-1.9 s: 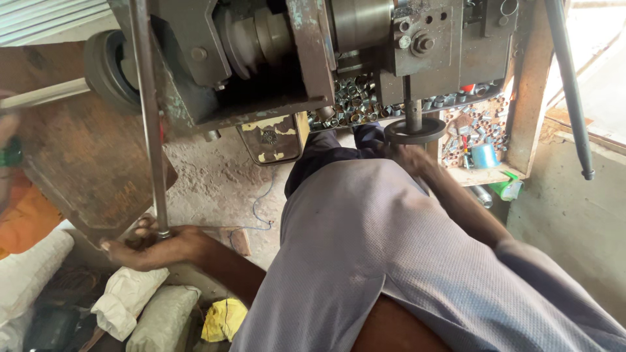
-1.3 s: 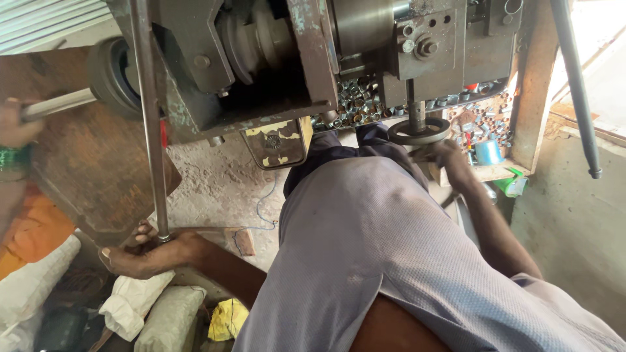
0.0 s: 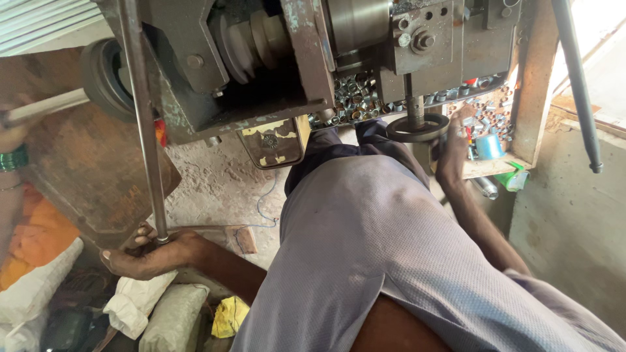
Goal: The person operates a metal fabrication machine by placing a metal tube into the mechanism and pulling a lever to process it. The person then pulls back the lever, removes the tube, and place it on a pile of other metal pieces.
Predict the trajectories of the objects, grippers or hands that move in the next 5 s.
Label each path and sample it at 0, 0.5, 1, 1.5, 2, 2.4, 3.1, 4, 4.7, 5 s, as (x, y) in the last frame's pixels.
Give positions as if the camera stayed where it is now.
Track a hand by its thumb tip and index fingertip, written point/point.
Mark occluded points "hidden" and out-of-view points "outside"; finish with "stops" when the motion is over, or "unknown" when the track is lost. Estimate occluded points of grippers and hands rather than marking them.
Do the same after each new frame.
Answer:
left hand: (106, 255)/(126, 247) (109, 252)/(120, 240) (105, 256)/(126, 249) (107, 256)/(118, 248) (106, 258)/(119, 245) (108, 255)/(128, 247) (125, 254)/(118, 245) (108, 258)/(126, 246) (112, 258)/(131, 250) (110, 259)/(113, 243)
right hand: (454, 121)/(431, 143) (424, 147)/(416, 150) (383, 137)/(387, 139) (399, 140)/(397, 143) (468, 113)/(431, 122) (458, 121)/(431, 142) (395, 135)/(390, 137) (431, 137)/(402, 159) (474, 114)/(438, 119) (477, 110)/(444, 133)

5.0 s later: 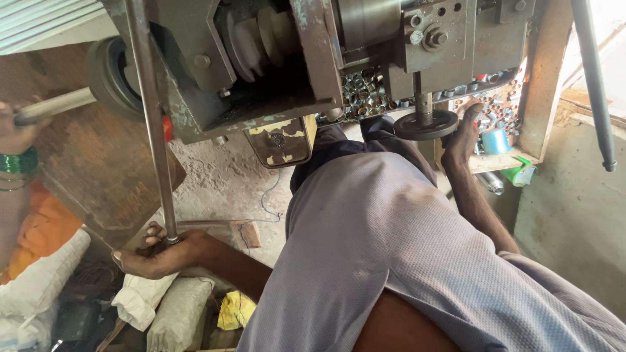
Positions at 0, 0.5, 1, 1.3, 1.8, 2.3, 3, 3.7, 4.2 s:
left hand: (118, 257)/(121, 242) (124, 255)/(137, 244) (123, 255)/(134, 241) (145, 258)/(138, 239) (115, 259)/(141, 248) (111, 261)/(136, 250) (122, 261)/(142, 251) (118, 255)/(137, 247) (137, 259)/(127, 237)
right hand: (484, 107)/(450, 130) (428, 130)/(422, 134) (401, 147)/(398, 156) (419, 124)/(412, 122) (388, 135)/(393, 144) (408, 145)/(406, 147) (480, 108)/(440, 121) (444, 129)/(434, 134) (418, 128)/(404, 124)

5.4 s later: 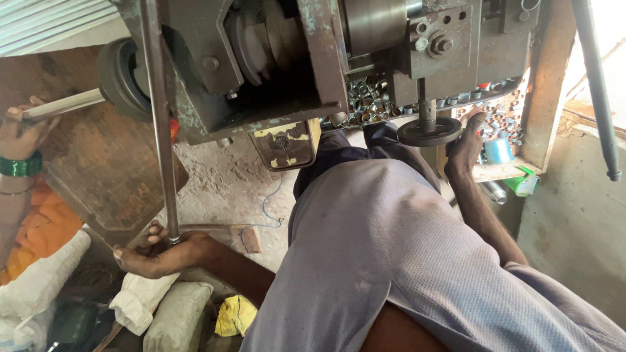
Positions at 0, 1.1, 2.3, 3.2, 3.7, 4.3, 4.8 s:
left hand: (118, 256)/(126, 243) (124, 256)/(122, 241) (118, 257)/(139, 250) (121, 256)/(139, 246) (124, 253)/(134, 239) (128, 261)/(131, 245) (118, 258)/(144, 251)
right hand: (486, 118)/(450, 138) (436, 155)/(425, 158) (457, 128)/(438, 138) (443, 133)/(423, 150) (412, 157)/(406, 158) (396, 141)/(398, 142) (438, 132)/(437, 128)

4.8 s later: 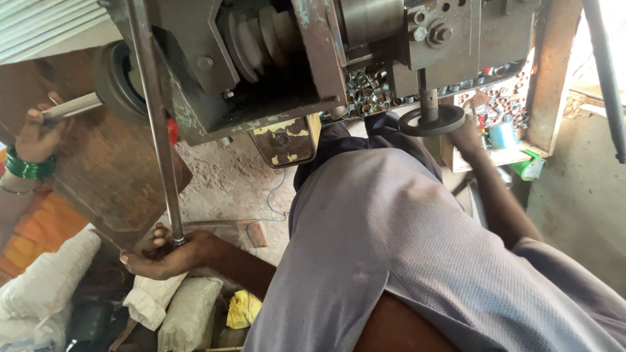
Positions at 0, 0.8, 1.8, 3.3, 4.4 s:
left hand: (123, 260)/(148, 252) (126, 260)/(142, 249) (137, 260)/(131, 239) (127, 255)/(145, 244) (128, 257)/(145, 246)
right hand: (439, 122)/(439, 117) (489, 102)/(450, 116) (400, 133)/(400, 130) (488, 106)/(453, 113) (423, 119)/(421, 124)

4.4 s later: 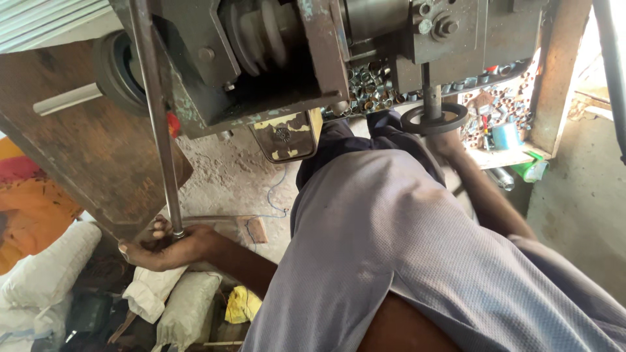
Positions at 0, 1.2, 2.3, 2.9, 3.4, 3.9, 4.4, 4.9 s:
long shiny steel lever: (159, 117) (187, 145) (209, 167) (211, 158) (213, 155) (209, 180) (202, 145) (202, 137)
dark metal handwheel: (433, 118) (406, 110) (408, 96) (415, 97) stops
left hand: (125, 249)/(142, 239) (183, 223)/(186, 219) (195, 205)/(196, 201) (198, 205)/(201, 201) (203, 203)/(202, 199) (251, 168)/(230, 167) (208, 145)/(175, 135) (210, 141)/(182, 129)
right hand: (424, 119)/(422, 124) (389, 129)/(388, 137) (395, 103)/(391, 94) (393, 101)/(391, 97) (396, 99)/(394, 96) (415, 89)/(415, 87) (422, 87)/(425, 85) (419, 92)/(424, 91)

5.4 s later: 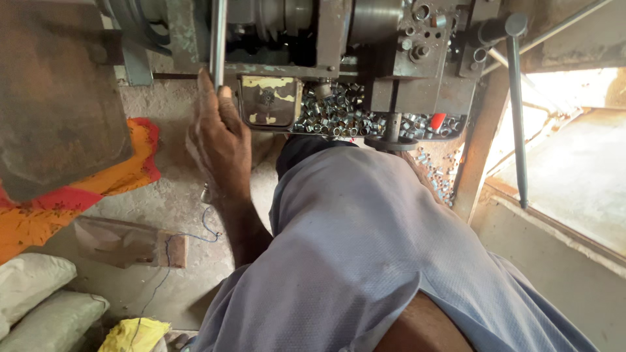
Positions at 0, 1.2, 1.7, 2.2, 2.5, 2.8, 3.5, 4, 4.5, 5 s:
long shiny steel lever: (216, 86) (194, 67) (199, 65) (200, 74) (194, 80) (189, 90) (127, 63) (122, 37) (125, 36) (121, 33)
dark metal handwheel: (390, 143) (390, 137) (390, 137) (390, 137) (390, 137) (390, 137) (379, 132) (386, 127) (380, 137) (381, 129)
left hand: (222, 94)/(199, 67) (203, 139)/(201, 136) (207, 136)/(208, 139) (209, 137)/(205, 139) (188, 149)/(182, 145) (156, 183)/(143, 183) (23, 177)/(50, 163) outside/(26, 161) outside/(39, 168) outside/(33, 165)

